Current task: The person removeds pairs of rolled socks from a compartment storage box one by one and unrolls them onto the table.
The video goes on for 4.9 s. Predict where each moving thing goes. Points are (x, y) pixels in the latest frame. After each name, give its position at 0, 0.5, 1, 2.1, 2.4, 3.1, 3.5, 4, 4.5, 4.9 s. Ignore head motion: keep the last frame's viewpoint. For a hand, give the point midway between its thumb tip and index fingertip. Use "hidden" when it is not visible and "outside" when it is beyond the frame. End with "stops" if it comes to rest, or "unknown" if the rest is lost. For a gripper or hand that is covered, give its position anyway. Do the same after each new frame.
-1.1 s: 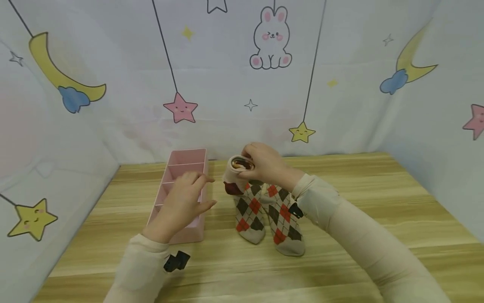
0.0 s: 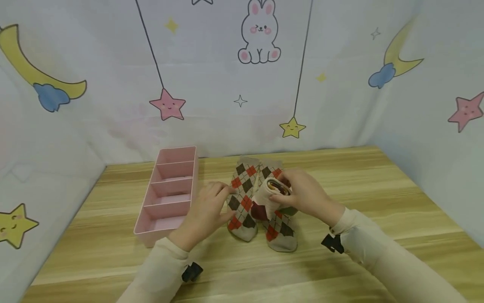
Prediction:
cream striped sock with green toe: (268, 197) (289, 209) (302, 214) (312, 210) (310, 212) (306, 213) (306, 213) (305, 209) stops
cream striped sock with green toe: (268, 197) (289, 209) (302, 214) (312, 210) (310, 212) (306, 213) (306, 213) (305, 209) stops
left hand: (232, 202) (251, 207) (276, 214) (294, 210) (294, 209) (293, 201) (294, 199) (290, 217) (295, 230) (297, 232)
right hand: (269, 193) (289, 201) (299, 204) (308, 193) (304, 198) (305, 205) (306, 208) (305, 203) (304, 198) (302, 195)

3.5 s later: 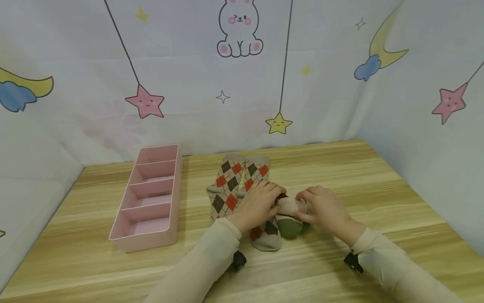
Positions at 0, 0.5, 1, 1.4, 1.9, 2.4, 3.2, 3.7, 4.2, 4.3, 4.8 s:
cream striped sock with green toe: (291, 211) (290, 208) (289, 205) (290, 205) (289, 206) (290, 206) (290, 205) (290, 203) (289, 200) stops
cream striped sock with green toe: (291, 211) (290, 208) (291, 205) (293, 205) (294, 207) (294, 207) (295, 206) (294, 204) stops
left hand: (279, 198) (274, 216) (280, 229) stops
right hand: (291, 206) (290, 202) (289, 196) (287, 193) (285, 186) (285, 185) (287, 189) (288, 182) (290, 172) (289, 170) (286, 167)

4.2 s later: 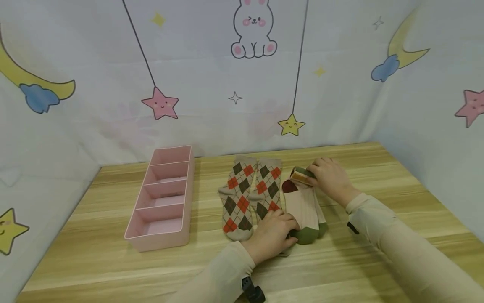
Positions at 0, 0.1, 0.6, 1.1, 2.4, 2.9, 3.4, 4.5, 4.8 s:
right hand: (303, 175) (302, 172) (299, 169) (299, 171) (300, 164) stops

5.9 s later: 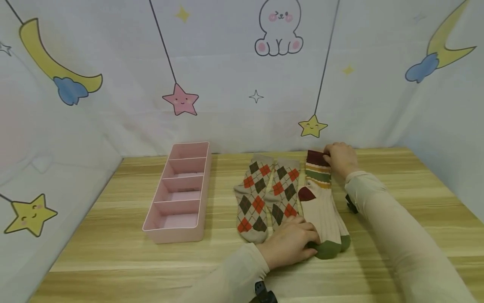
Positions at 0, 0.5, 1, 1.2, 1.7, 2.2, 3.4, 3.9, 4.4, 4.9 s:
cream striped sock with green toe: (320, 202) (320, 202) (319, 203) (319, 202) (319, 202) (319, 202) (321, 199) (325, 197) (341, 197) (353, 199)
left hand: (313, 246) (313, 247) (313, 247) (312, 247) (310, 246) (309, 245) (312, 238) (320, 237) (342, 239) (357, 243)
right hand: (318, 155) (317, 155) (318, 157) (318, 156) (320, 153) (317, 157) (319, 151) (326, 145) (338, 145) (349, 147)

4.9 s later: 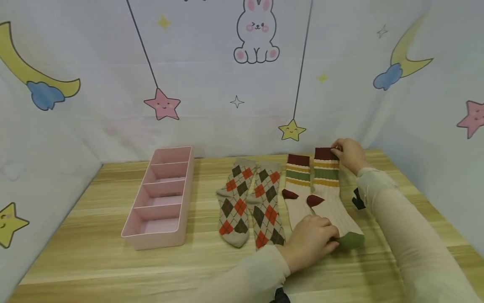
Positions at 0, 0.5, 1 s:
right hand: (326, 150) (327, 153) (323, 160)

